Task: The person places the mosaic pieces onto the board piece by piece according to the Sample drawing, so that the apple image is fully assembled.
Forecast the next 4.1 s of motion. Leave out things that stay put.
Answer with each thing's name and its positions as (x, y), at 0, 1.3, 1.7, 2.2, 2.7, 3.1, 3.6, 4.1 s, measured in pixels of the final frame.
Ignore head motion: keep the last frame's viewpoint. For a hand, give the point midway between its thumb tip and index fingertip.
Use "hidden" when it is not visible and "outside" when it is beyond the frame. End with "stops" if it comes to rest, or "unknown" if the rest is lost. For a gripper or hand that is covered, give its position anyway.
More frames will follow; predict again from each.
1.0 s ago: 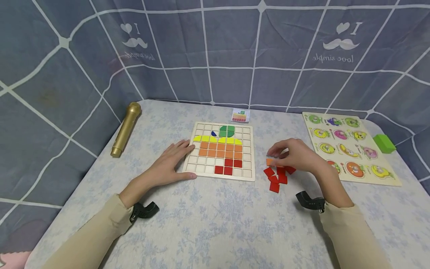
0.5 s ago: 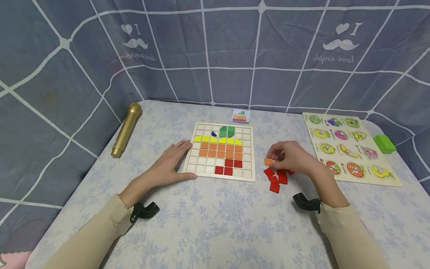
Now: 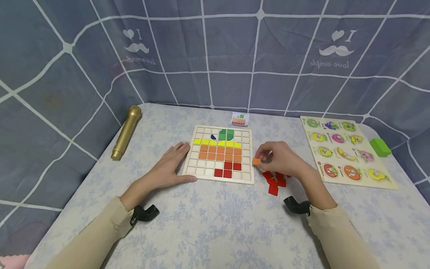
orange square tile: (257, 161) (195, 147) stops
red quarter-circle tile: hidden hidden hidden hidden hidden (284, 165) (284, 164) (276, 160)
right hand: (255, 163) (194, 149) (196, 147) (222, 152) (255, 156) (279, 161) (279, 163) (274, 160)

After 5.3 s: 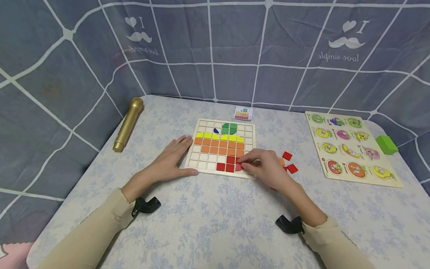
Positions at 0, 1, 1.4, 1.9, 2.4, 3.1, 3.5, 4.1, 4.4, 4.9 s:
orange square tile: (282, 161) (280, 163) (280, 163) (281, 159) (254, 157) (203, 145) (196, 147) stops
right hand: (238, 166) (272, 160) (276, 164) (276, 163) (252, 156) (201, 144) (194, 145) (194, 149) (198, 148) (238, 145)

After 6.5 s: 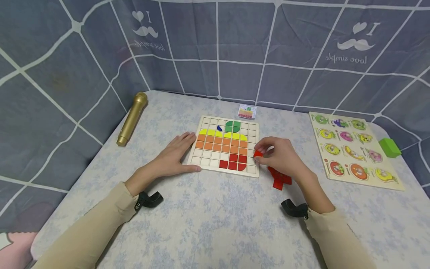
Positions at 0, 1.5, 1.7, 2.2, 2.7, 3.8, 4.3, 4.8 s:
red square tile: (258, 155) (223, 156) stops
red square tile: (272, 170) (272, 170) (272, 170) (272, 169) (272, 169) (240, 158) (216, 154) (215, 156)
right hand: (254, 155) (222, 159) (222, 159) (241, 161) (269, 167) (235, 160) (212, 157) (213, 159)

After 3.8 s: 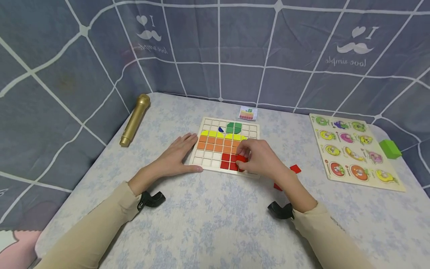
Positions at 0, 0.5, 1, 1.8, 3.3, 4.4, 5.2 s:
red square tile: (241, 158) (217, 154) stops
red square tile: (296, 169) (296, 169) (296, 169) hidden (288, 159) (219, 164) (216, 164)
right hand: (237, 160) (213, 157) (215, 159) (254, 156) (281, 159) (213, 167) (211, 166)

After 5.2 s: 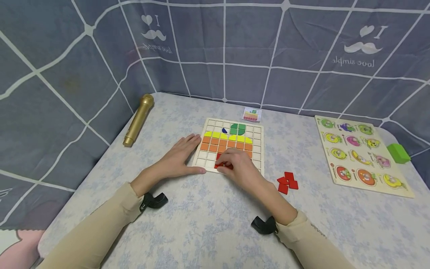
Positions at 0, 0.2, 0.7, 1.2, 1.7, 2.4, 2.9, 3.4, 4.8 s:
red square tile: (289, 176) (289, 176) (289, 176) (289, 175) (289, 174) (287, 172) (256, 156) (221, 150) (211, 156)
right hand: (214, 167) (215, 165) (242, 168) (278, 171) (286, 176) (284, 173) (255, 155) (219, 151) (218, 159)

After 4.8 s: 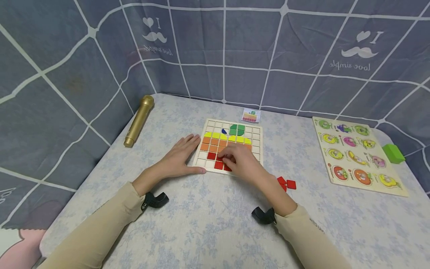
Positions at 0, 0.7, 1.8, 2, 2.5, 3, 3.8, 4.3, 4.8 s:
red square tile: (291, 185) (291, 185) (288, 175) (278, 171) (239, 165) (213, 163) (210, 165) stops
right hand: (218, 159) (271, 171) (285, 178) (276, 173) (235, 167) (209, 165) (224, 168) (263, 176) (274, 180)

